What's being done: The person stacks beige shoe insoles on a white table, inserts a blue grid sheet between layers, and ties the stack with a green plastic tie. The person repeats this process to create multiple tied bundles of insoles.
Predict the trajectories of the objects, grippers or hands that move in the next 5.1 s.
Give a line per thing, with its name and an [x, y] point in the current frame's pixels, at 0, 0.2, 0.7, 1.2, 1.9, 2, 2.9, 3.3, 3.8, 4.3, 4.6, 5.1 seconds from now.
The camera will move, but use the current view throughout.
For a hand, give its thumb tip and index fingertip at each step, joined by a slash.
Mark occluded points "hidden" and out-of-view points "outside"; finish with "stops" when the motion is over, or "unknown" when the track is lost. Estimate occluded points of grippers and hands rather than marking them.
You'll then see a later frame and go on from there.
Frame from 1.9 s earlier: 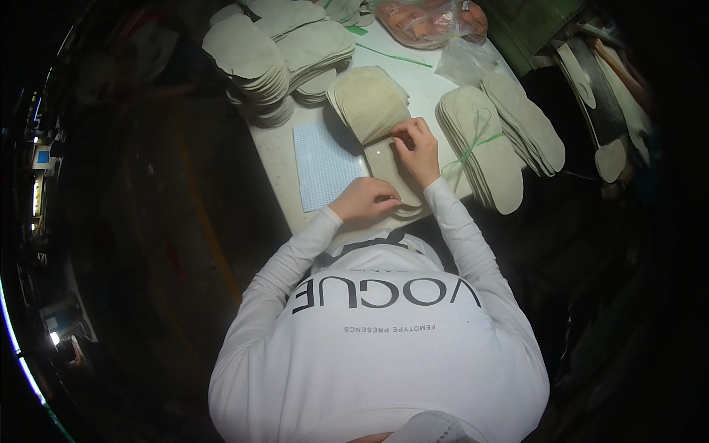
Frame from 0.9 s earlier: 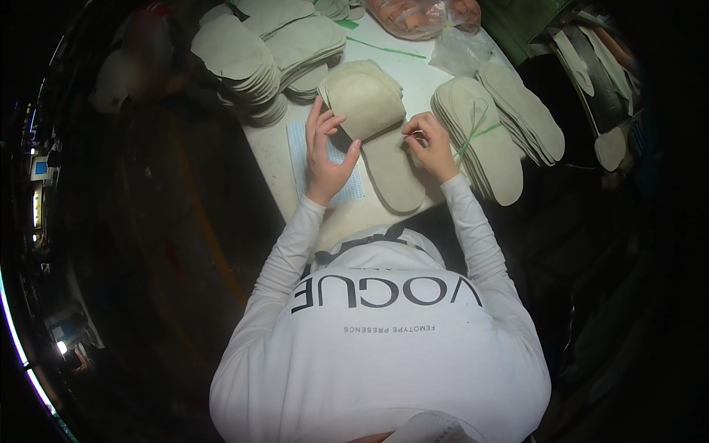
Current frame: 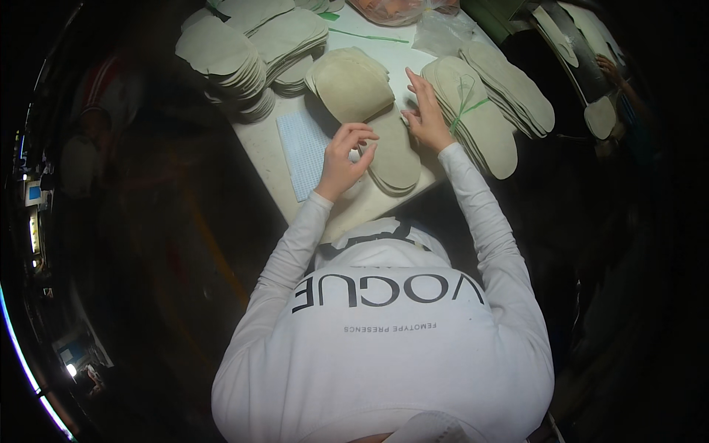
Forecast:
blue grid sticker sheet: [309, 154] [309, 154] [309, 154] [309, 154] [360, 167] [395, 169] [372, 171] stops
folded-back stack of beige insoles: [367, 115] [367, 116] [375, 111] [356, 103] stops
left hand: [373, 150]/[370, 141] [396, 192]/[394, 181] [355, 113]/[353, 110] [289, 151]/[261, 146] [325, 173]/[317, 166] [353, 167]/[347, 159] [327, 163]/[284, 155] [343, 171]/[287, 168] [331, 167]/[317, 163] [322, 167]/[324, 164] [323, 169]/[322, 168] [321, 170]/[320, 169]
right hand: [408, 111]/[408, 69] [398, 116]/[393, 76] [413, 101]/[413, 80] [388, 151]/[374, 134] [383, 137]/[365, 124] [374, 143]/[359, 135] [334, 153]/[328, 150] [340, 177]/[338, 171] [344, 157]/[344, 153] [328, 159]/[328, 155] [333, 153]/[328, 148] [337, 154]/[332, 148]

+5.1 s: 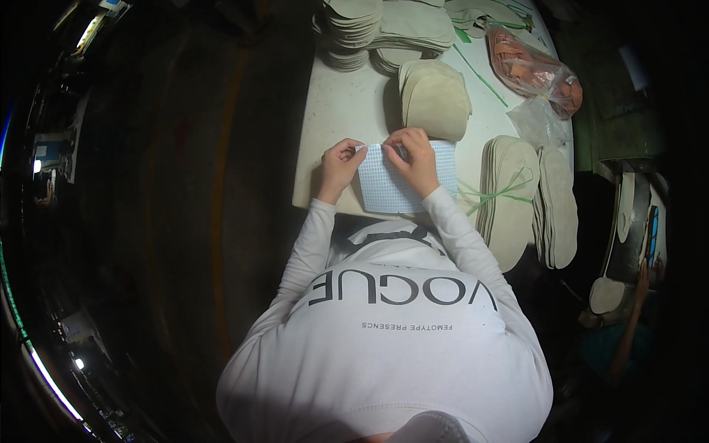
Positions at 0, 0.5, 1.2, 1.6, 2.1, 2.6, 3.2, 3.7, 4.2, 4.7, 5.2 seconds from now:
blue grid sticker sheet: [401, 184] [401, 187] [397, 183] [342, 121] [360, 119] stops
folded-back stack of beige insoles: [433, 119] [433, 119] [433, 119] [433, 119] [434, 130] [442, 132] [446, 135] [444, 138] [451, 139] [444, 134] [443, 135]
left hand: [364, 151]/[365, 149] [365, 152]/[365, 150] [349, 152]/[350, 150] [298, 144]/[297, 142] [403, 186]/[393, 174] [410, 214]/[414, 206] [410, 204]/[411, 199] [416, 210]/[419, 202] [420, 180]/[423, 174] [412, 205]/[415, 200] [409, 210]/[417, 200]
right hand: [388, 149]/[387, 141] [380, 154]/[373, 124] [379, 146]/[382, 114] [419, 152]/[422, 150] [430, 148]/[433, 148] [463, 168]/[463, 163] [467, 164]/[467, 160] [449, 152]/[452, 150] [462, 151]/[464, 148] [441, 151]/[443, 147] [463, 153]/[467, 146]

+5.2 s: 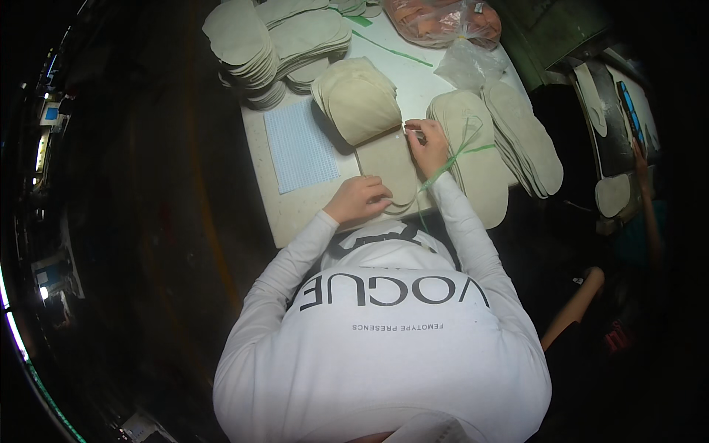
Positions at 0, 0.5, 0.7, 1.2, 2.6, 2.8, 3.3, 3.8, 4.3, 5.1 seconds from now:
folded-back stack of beige insoles: [371, 127] [367, 125] [369, 129] [371, 130] [368, 134] [368, 130] [368, 132] [371, 129] [373, 132] [401, 187]
left hand: [383, 207]/[387, 194] [386, 212]/[384, 202] [384, 205]/[382, 200] [386, 202]/[385, 193] [364, 173]/[364, 167] [361, 177]/[363, 164] [371, 185]/[374, 176] [387, 215]/[389, 198] [391, 214]/[392, 202] [387, 197]/[385, 195]
right hand: [409, 131]/[409, 123] [370, 145]/[369, 137] [387, 140]/[387, 135] [406, 132]/[406, 127] [370, 157]/[374, 154] [382, 150]/[385, 148] [413, 133]/[414, 132] [399, 137]/[399, 130] [406, 155]/[401, 142] [439, 176]/[433, 167]

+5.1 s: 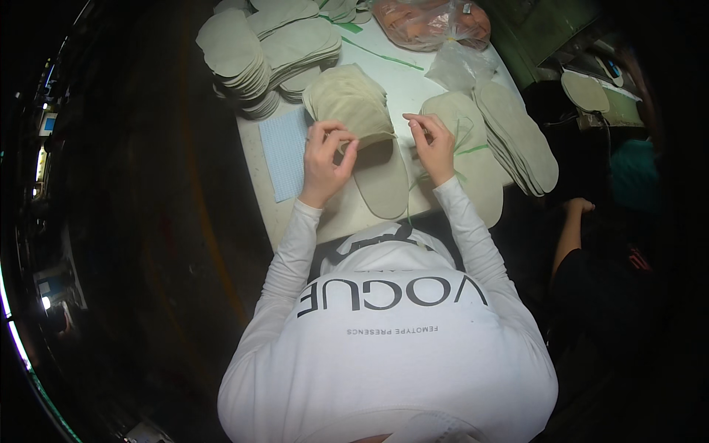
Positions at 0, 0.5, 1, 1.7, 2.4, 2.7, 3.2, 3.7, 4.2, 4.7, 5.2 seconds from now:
blue grid sticker sheet: [286, 155] [286, 155] [269, 168] [368, 185] [373, 182] [311, 217] [322, 206] [322, 202] [322, 199] [319, 197] [292, 181]
folded-back stack of beige insoles: [363, 133] [360, 129] [352, 137] [346, 118] stops
left hand: [352, 146]/[349, 142] [273, 136]/[256, 132] [236, 194]/[231, 192] [321, 166]/[327, 160] [311, 166]/[323, 161] [253, 192]/[252, 184] [309, 175]/[306, 170] [332, 166]/[335, 163] [338, 166]/[338, 165] [338, 168]/[340, 167] [284, 142]/[281, 140]
right hand: [407, 127]/[400, 119] [352, 103]/[343, 83] [362, 100]/[355, 80] [344, 156]/[340, 145] [322, 157]/[308, 134] [366, 132]/[362, 112] [360, 162]/[355, 133] [347, 176]/[350, 133] [355, 163]/[343, 133] [350, 165]/[329, 135] [363, 163]/[360, 152]

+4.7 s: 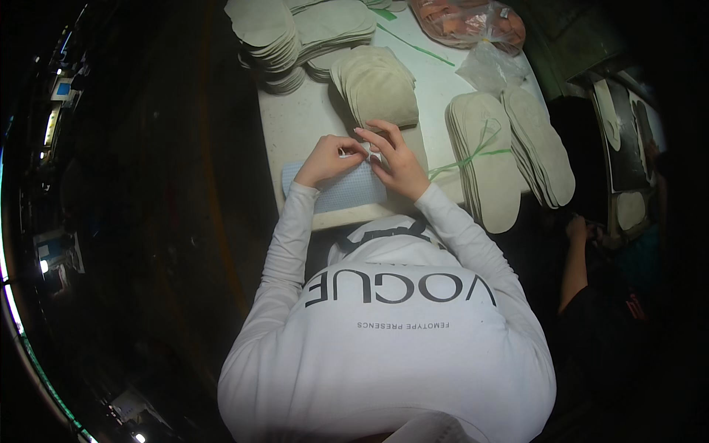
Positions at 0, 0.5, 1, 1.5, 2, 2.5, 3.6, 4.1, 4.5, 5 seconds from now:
blue grid sticker sheet: [341, 186] [306, 170] [308, 154] stops
left hand: [362, 157]/[363, 156] [305, 120]/[301, 116] [390, 206]/[392, 197] [390, 199]/[391, 191] [381, 179]/[384, 169] [383, 174]/[378, 161] [387, 205]/[389, 195] [386, 173]/[388, 159] [389, 200]/[386, 190] [352, 82]/[343, 73]
right hand: [376, 158]/[360, 130] [386, 152]/[385, 141] [395, 137]/[398, 134] [412, 137]/[411, 134] [381, 149]/[382, 142] [377, 145]/[379, 127] [385, 129]/[385, 123] [409, 135]/[410, 128] [408, 132]/[409, 125] [384, 147]/[385, 139]

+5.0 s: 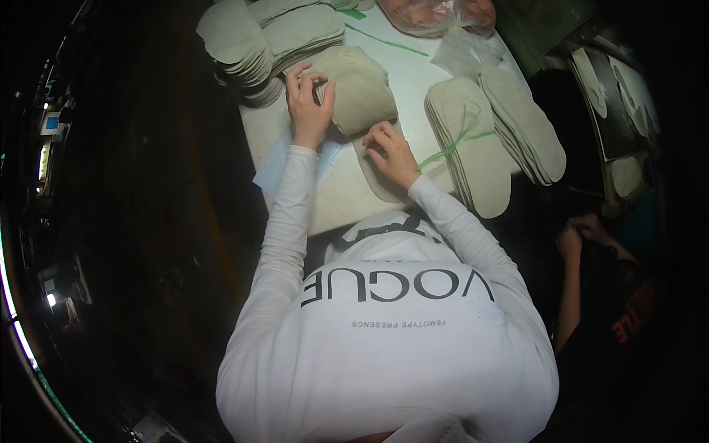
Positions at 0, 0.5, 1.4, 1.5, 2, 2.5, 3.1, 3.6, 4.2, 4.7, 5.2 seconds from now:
left hand: [333, 86]/[323, 77] [383, 203]/[382, 194] [383, 200]/[379, 192] [383, 190]/[379, 183] [350, 132]/[343, 126] [379, 198]/[375, 192] [378, 199]/[375, 195] [379, 182]/[380, 167] [380, 197]/[377, 190] [328, 85]/[322, 82] [379, 198]/[378, 190]
right hand: [373, 145]/[372, 137] [368, 142]/[361, 132] [399, 125]/[401, 116] [398, 123]/[401, 115] [365, 150]/[352, 136] [364, 147]/[352, 133] [363, 149]/[366, 146] [396, 134]/[399, 131] [408, 148]/[406, 144] [362, 149]/[351, 140] [359, 147]/[352, 136]

